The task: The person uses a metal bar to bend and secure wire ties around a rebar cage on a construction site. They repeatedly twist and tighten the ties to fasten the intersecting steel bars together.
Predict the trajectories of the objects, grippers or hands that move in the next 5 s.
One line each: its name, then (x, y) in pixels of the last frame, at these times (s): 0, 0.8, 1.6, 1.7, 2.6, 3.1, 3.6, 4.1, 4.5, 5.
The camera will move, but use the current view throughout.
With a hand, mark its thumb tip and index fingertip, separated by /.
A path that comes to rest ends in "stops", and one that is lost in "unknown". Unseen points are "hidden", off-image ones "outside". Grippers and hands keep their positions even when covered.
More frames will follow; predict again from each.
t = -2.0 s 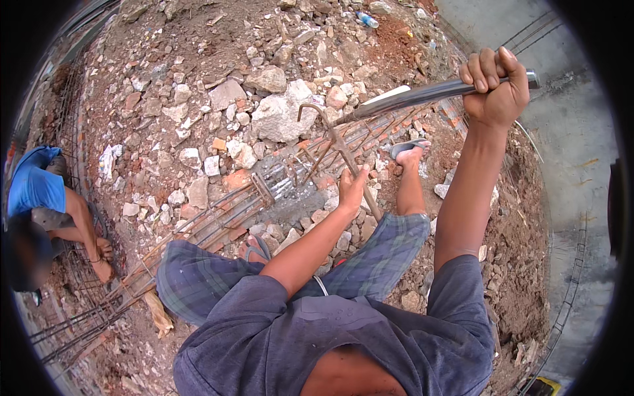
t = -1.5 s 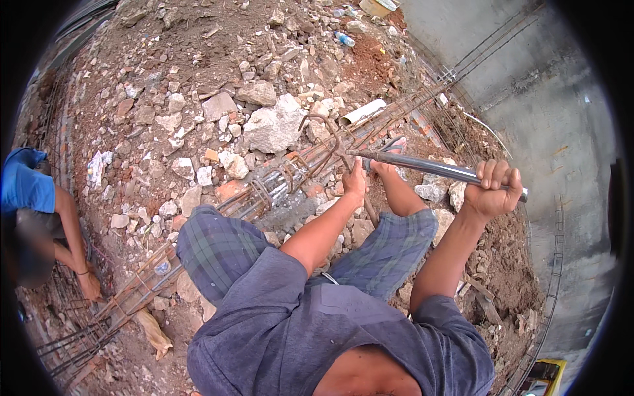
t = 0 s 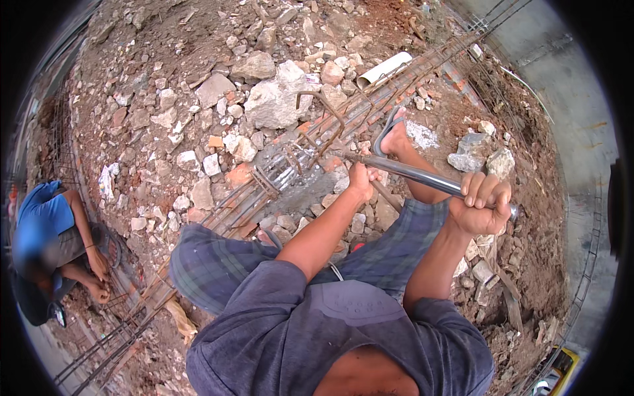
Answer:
shiny steel pipe-handled bender: (421, 177) (409, 173) (404, 172) (411, 173) (401, 169) (399, 169) (386, 161) (371, 146) (321, 93) (319, 57)
rusty rebar bending bar: (376, 185) (371, 182) (368, 176) (369, 178) (371, 178) (365, 178) (350, 185) (345, 182) stops
hooked rusty rebar: (332, 111) (321, 106) (318, 103) (317, 107) (303, 111) (295, 110) (292, 106) (287, 105) (284, 106) (278, 121)
left hand: (359, 145)/(368, 162) (356, 153)/(359, 167) (359, 151)/(360, 165) (358, 152)/(358, 166) (350, 155)/(354, 162) (344, 150)/(352, 160) (336, 151)/(338, 162) (338, 157)/(344, 170) (344, 157)/(350, 171) (341, 151)/(347, 165)
right hand: (509, 197)/(494, 203) (499, 216)/(483, 212) (473, 219)/(459, 210) (483, 217)/(468, 210) (480, 219)/(457, 202) (484, 220)/(457, 211) (483, 212)/(455, 209) (468, 192)/(451, 190) (371, 26)/(382, 63) outside/(336, 5)

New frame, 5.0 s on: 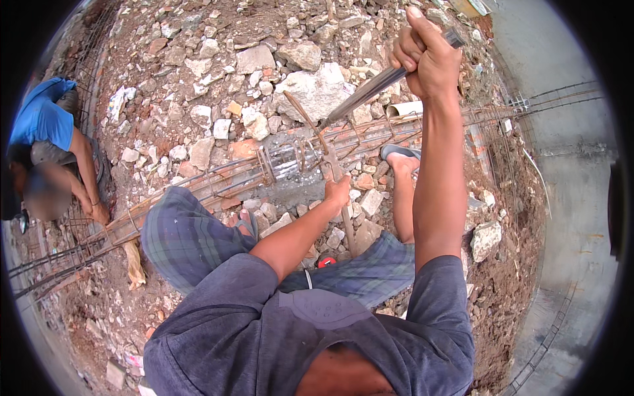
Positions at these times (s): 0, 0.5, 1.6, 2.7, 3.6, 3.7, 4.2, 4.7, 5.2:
shiny steel pipe-handled bender: (381, 83) (378, 185) (387, 203) (399, 203) (393, 214) (398, 216) (378, 250) (357, 237) (359, 225)
rusty rebar bending bar: (343, 198) (351, 207) (353, 205) (361, 193) (367, 195) stops
hooked rusty rebar: (307, 119) (323, 121) (324, 123) (313, 128) (313, 128) (313, 128) (314, 136) stops
left hand: (351, 172)/(350, 186) (361, 176)/(359, 193) (357, 177)/(358, 191) (372, 193)/(370, 198) (353, 219)/(347, 218) (355, 177)/(353, 177) (333, 111)/(320, 105) (322, 107)/(311, 107) (325, 109)/(316, 107)
right hand: (416, 14)/(420, 46) (451, 237)/(432, 238) (450, 260)/(434, 258) (458, 221)/(444, 231) (402, 213)/(397, 219) (410, 216)/(404, 219) (413, 256)/(375, 247) (365, 282)/(373, 261) (374, 259)/(381, 243)

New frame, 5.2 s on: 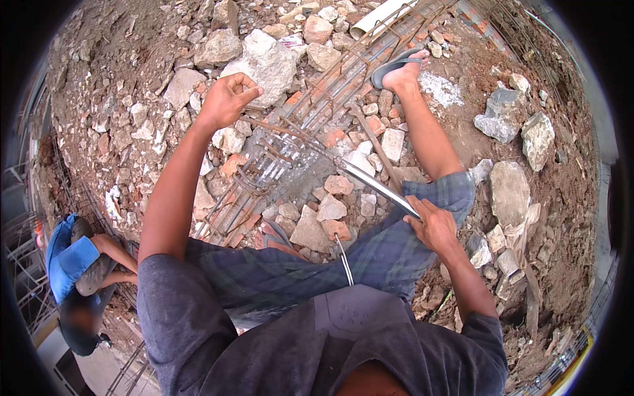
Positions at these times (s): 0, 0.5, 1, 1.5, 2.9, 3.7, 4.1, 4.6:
shiny steel pipe-handled bender: (376, 186) (370, 179) (379, 170) (361, 167) (334, 161) (284, 158) (236, 134) (239, 152)
hooked rusty rebar: (272, 128) (271, 128) (274, 127) (263, 121) (239, 122) (233, 124) (243, 130) (244, 127)
left hand: (260, 92)/(251, 96) (260, 92)/(251, 95) (258, 90)/(250, 93) (254, 84)/(251, 88) (227, 93)/(240, 103) (238, 92)/(251, 104) (253, 104)/(257, 118) (245, 101)/(249, 114)
right hand: (409, 219)/(410, 196) (415, 210)/(414, 191) (414, 197)/(421, 183) (414, 208)/(414, 179) (497, 271)/(475, 244) (385, 326)/(413, 235) (154, 7)/(239, 45) (328, 112)/(341, 114)

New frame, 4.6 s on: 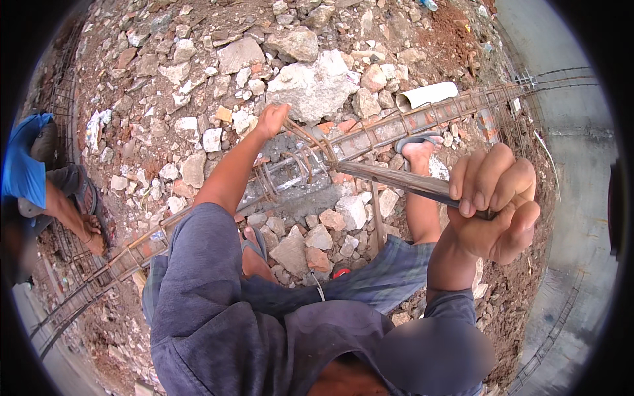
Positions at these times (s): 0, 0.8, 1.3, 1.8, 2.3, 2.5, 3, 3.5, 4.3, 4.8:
shiny steel pipe-handled bender: (408, 182) (397, 209) (374, 150) (291, 64) (289, 67) (300, 67) (263, 72) (257, 75) (282, 58) (296, 59)
hooked rusty rebar: (305, 135) (305, 136) (303, 134) (299, 133) (300, 127) (299, 129) (292, 133) (291, 139) (307, 141) (319, 146)
left hand: (287, 106)/(279, 119) (298, 107)/(298, 114) (296, 107)/(289, 122) (300, 104)/(300, 116) (278, 89)/(292, 103) (286, 106)/(288, 122) (275, 120)/(275, 136) (273, 121)/(279, 131) (291, 37)/(285, 40) (311, 39)/(299, 47)
right hand: (532, 223)/(496, 207) (479, 265)/(455, 252) (460, 156)/(436, 161) outside/(295, 14) outside outside outside/(226, 2) (217, 4)/(225, 7) (258, 24)/(274, 15) (470, 303)/(467, 304)

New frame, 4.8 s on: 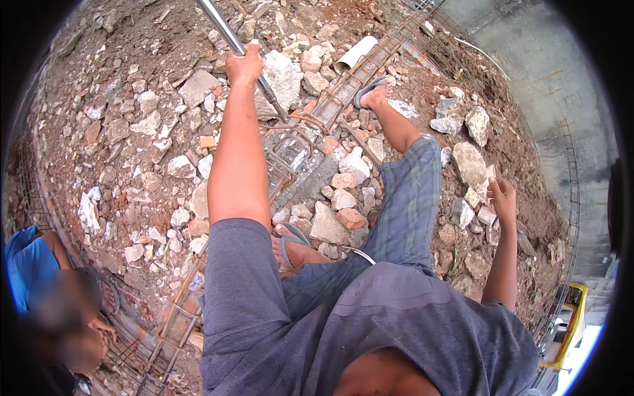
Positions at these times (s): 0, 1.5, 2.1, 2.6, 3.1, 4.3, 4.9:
shiny steel pipe-handled bender: (248, 62) (226, 71) (231, 62) (237, 61) (233, 66) (237, 68) (215, 77)
rusty rebar bending bar: (364, 147) (390, 136) (351, 99) (347, 94) (431, 64) (478, 53) (485, 57)
hooked rusty rebar: (299, 121) (292, 124) (300, 113) (302, 115) (344, 91) (379, 73) (370, 79)
left hand: (253, 41)/(245, 53) (214, 21)/(193, 29) (214, 19)/(200, 30) (218, 16)/(206, 27) (213, 14)/(192, 30) (213, 3)/(195, 21) (184, 24)/(156, 45)
right hand: (488, 174)/(487, 178) (428, 154)/(420, 143) (389, 101)/(384, 98) (387, 91)/(387, 84) (484, 67)/(463, 52) (535, 59)/(523, 75) (548, 73)/(531, 86)

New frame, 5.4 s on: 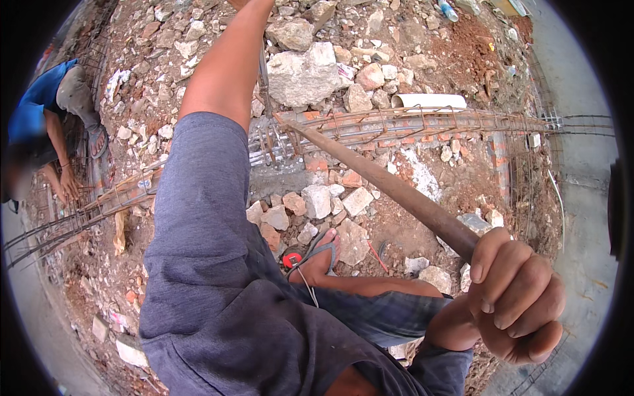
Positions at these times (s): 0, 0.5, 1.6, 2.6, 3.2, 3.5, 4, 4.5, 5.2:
shiny steel pipe-handled bender: (262, 54) (220, 48) (249, 47) (244, 58) (275, 46) (246, 56) (226, 49) (232, 49) hidden
rusty rebar bending bar: (396, 190) (396, 203) (400, 196) (401, 176) (408, 161) (412, 155) (419, 127) (429, 141) (371, 190)
hooked rusty rebar: (282, 129) (277, 136) (291, 127) (275, 140) (274, 130) (267, 137) (284, 128) (295, 125) hidden
left hand: outside outside outside outside outside outside (192, 2)/outside outside outside
right hand: (558, 335)/(517, 334) (543, 351)/(511, 334) (518, 360)/(505, 332) (560, 302)/(533, 301) (572, 250)/(548, 267) (578, 234)/(555, 251) (580, 163)/(564, 188) (593, 200)/(567, 222) (504, 387)/(502, 359)

